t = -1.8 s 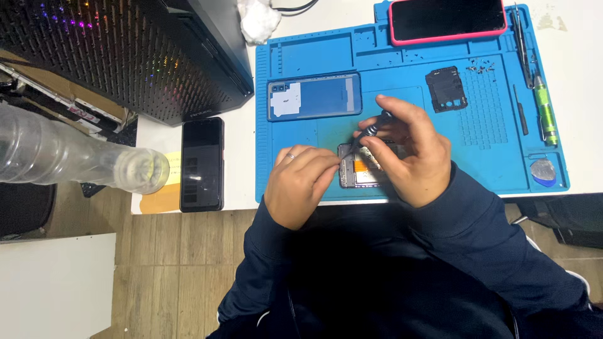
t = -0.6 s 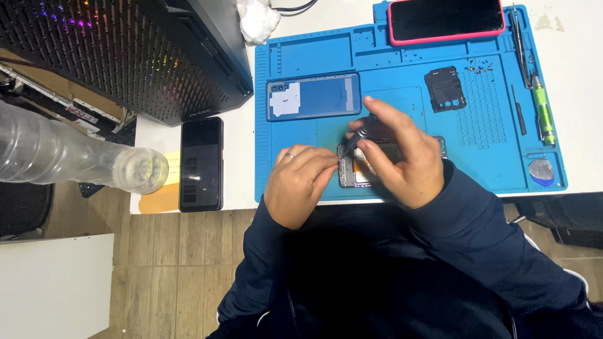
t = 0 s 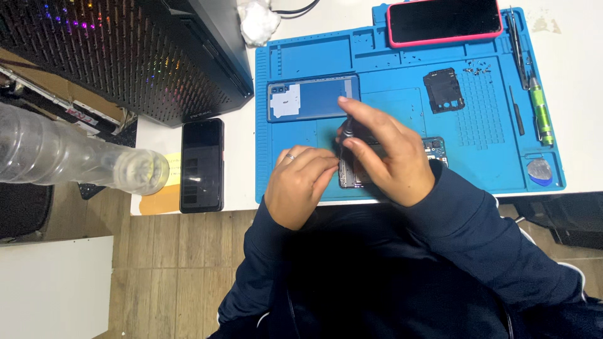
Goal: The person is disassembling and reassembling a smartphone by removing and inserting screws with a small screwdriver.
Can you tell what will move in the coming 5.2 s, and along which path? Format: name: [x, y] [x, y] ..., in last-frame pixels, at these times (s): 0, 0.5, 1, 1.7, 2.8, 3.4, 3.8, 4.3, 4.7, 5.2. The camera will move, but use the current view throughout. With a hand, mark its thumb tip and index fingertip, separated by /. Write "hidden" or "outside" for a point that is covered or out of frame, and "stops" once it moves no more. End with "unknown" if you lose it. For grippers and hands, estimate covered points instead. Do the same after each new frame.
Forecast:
small black screwdriver: [348, 133] [352, 131] [353, 130] [354, 132] [353, 134] [352, 134] [348, 137] [349, 137] [401, 117] [423, 112]
left hand: [336, 166]/[337, 163] [335, 166]/[337, 162] [334, 165]/[337, 163] [356, 194]/[332, 120] [357, 194]/[325, 116] [357, 194]/[326, 115] [357, 194]/[325, 116] [356, 194]/[326, 117] [306, 148]/[282, 113] [301, 136]/[306, 131]
right hand: [349, 139]/[344, 104] [346, 139]/[348, 103] [351, 137]/[350, 98] [349, 142]/[350, 104] [346, 143]/[344, 109] [348, 143]/[341, 110] [342, 145]/[337, 110] [342, 148]/[341, 112] [390, 127]/[430, 77] [408, 121]/[452, 73]

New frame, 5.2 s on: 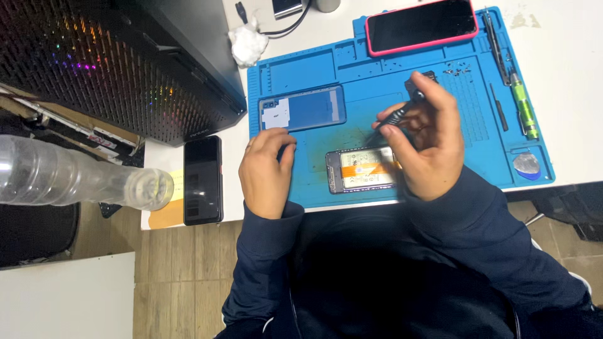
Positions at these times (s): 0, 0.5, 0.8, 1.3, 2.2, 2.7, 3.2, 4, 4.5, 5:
small black screwdriver: [394, 118] [391, 120] [389, 120] [389, 122] [386, 124] stops
left hand: [290, 148]/[294, 142] [297, 143]/[303, 142] [301, 143]/[299, 143] [289, 146]/[292, 146] [332, 166]/[339, 162] [336, 162]/[338, 164] [334, 164]/[339, 163] [334, 167]/[337, 164] [333, 167]/[338, 167] [333, 173]/[338, 167]
right hand: [382, 126]/[414, 79] [380, 130]/[407, 82] [378, 130]/[405, 82] [379, 131]/[406, 83] [375, 135]/[399, 86] stops

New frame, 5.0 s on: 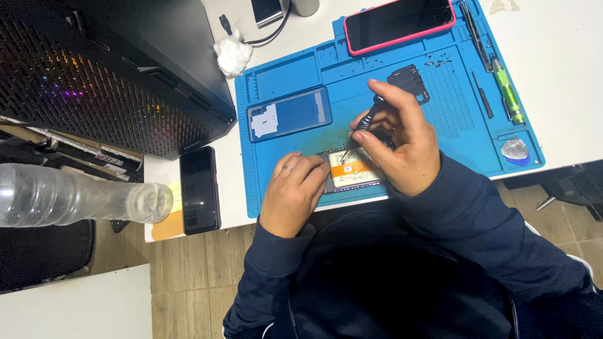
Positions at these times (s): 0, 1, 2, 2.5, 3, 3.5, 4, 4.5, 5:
small black screwdriver: [365, 123] [365, 124] [366, 124] [366, 124] [366, 124] [361, 127] [336, 134] [336, 135] [332, 138]
left hand: [323, 174]/[327, 167] [322, 168]/[325, 166] [321, 169]/[325, 166] [322, 169]/[326, 165] [324, 168]/[327, 166] [325, 174]/[325, 168] [341, 198]/[323, 149] stops
right hand: [356, 133]/[371, 85] [355, 134]/[372, 86] [357, 134]/[372, 86] [357, 134]/[372, 86] [356, 134]/[373, 86] [352, 136]/[366, 88] [330, 144]/[332, 103] [331, 145]/[333, 105] [330, 149]/[329, 109]

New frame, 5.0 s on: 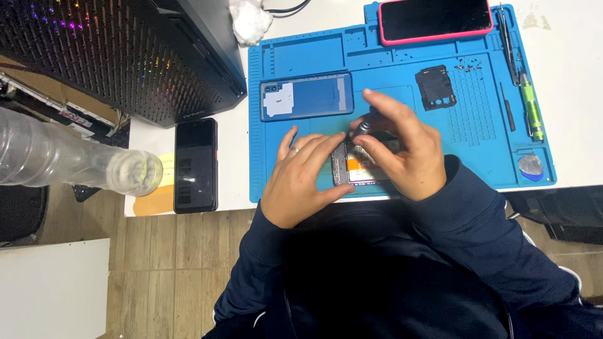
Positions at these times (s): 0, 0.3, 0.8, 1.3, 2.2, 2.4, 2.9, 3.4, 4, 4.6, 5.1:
small black screwdriver: [363, 127] [355, 128] [353, 126] [354, 126] [353, 128] [353, 129] [355, 130] [351, 135] [384, 118] stops
left hand: [354, 187]/[342, 136] [356, 187]/[340, 137] [355, 187]/[339, 137] [356, 188]/[340, 140] [354, 189]/[340, 144] [354, 190]/[340, 143] [355, 191]/[340, 143] [353, 190]/[339, 144] [294, 137]/[296, 125] [308, 135]/[308, 134] [334, 161]/[336, 161]
right hand: [357, 138]/[367, 95] [357, 136]/[353, 100] [353, 134]/[349, 94] [359, 131]/[351, 97] [358, 135]/[348, 98] [352, 135]/[345, 100] [350, 140]/[344, 106] [346, 147]/[342, 110] [385, 126]/[406, 74] [379, 128]/[399, 76] [381, 129]/[402, 77]

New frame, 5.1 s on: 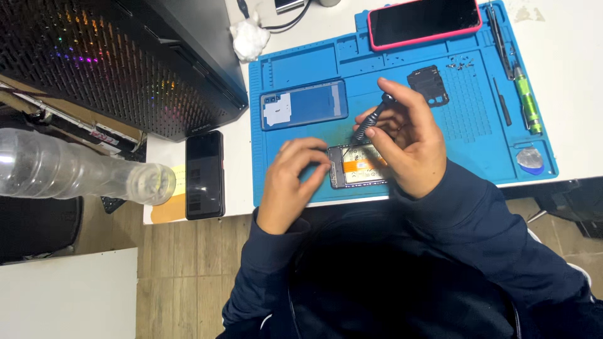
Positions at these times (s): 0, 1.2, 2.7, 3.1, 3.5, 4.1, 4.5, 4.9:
left hand: [328, 164]/[329, 164] [327, 168]/[331, 169] [314, 163]/[318, 158] [321, 167]/[322, 163] [317, 164]/[320, 165] [324, 165]/[323, 168] [327, 169]/[328, 169] [327, 169]/[329, 170]

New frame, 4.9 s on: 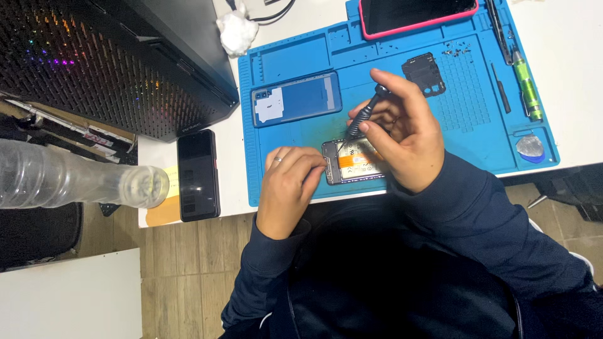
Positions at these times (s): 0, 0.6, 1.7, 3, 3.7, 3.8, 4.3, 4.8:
small black screwdriver: [362, 117] [362, 117] [361, 116] [360, 117] [337, 131] [337, 132] [334, 135] [325, 137]
left hand: [322, 165]/[324, 166] [323, 167]/[326, 166] [321, 170]/[325, 169] [319, 172]/[324, 166] [335, 179]/[320, 154] stops
right hand: [362, 124]/[373, 77] [362, 124]/[374, 75] [361, 124]/[372, 75] [360, 124]/[371, 75] [338, 139]/[336, 97] [336, 142]/[335, 100] [337, 143]/[332, 102] [332, 143]/[317, 106]

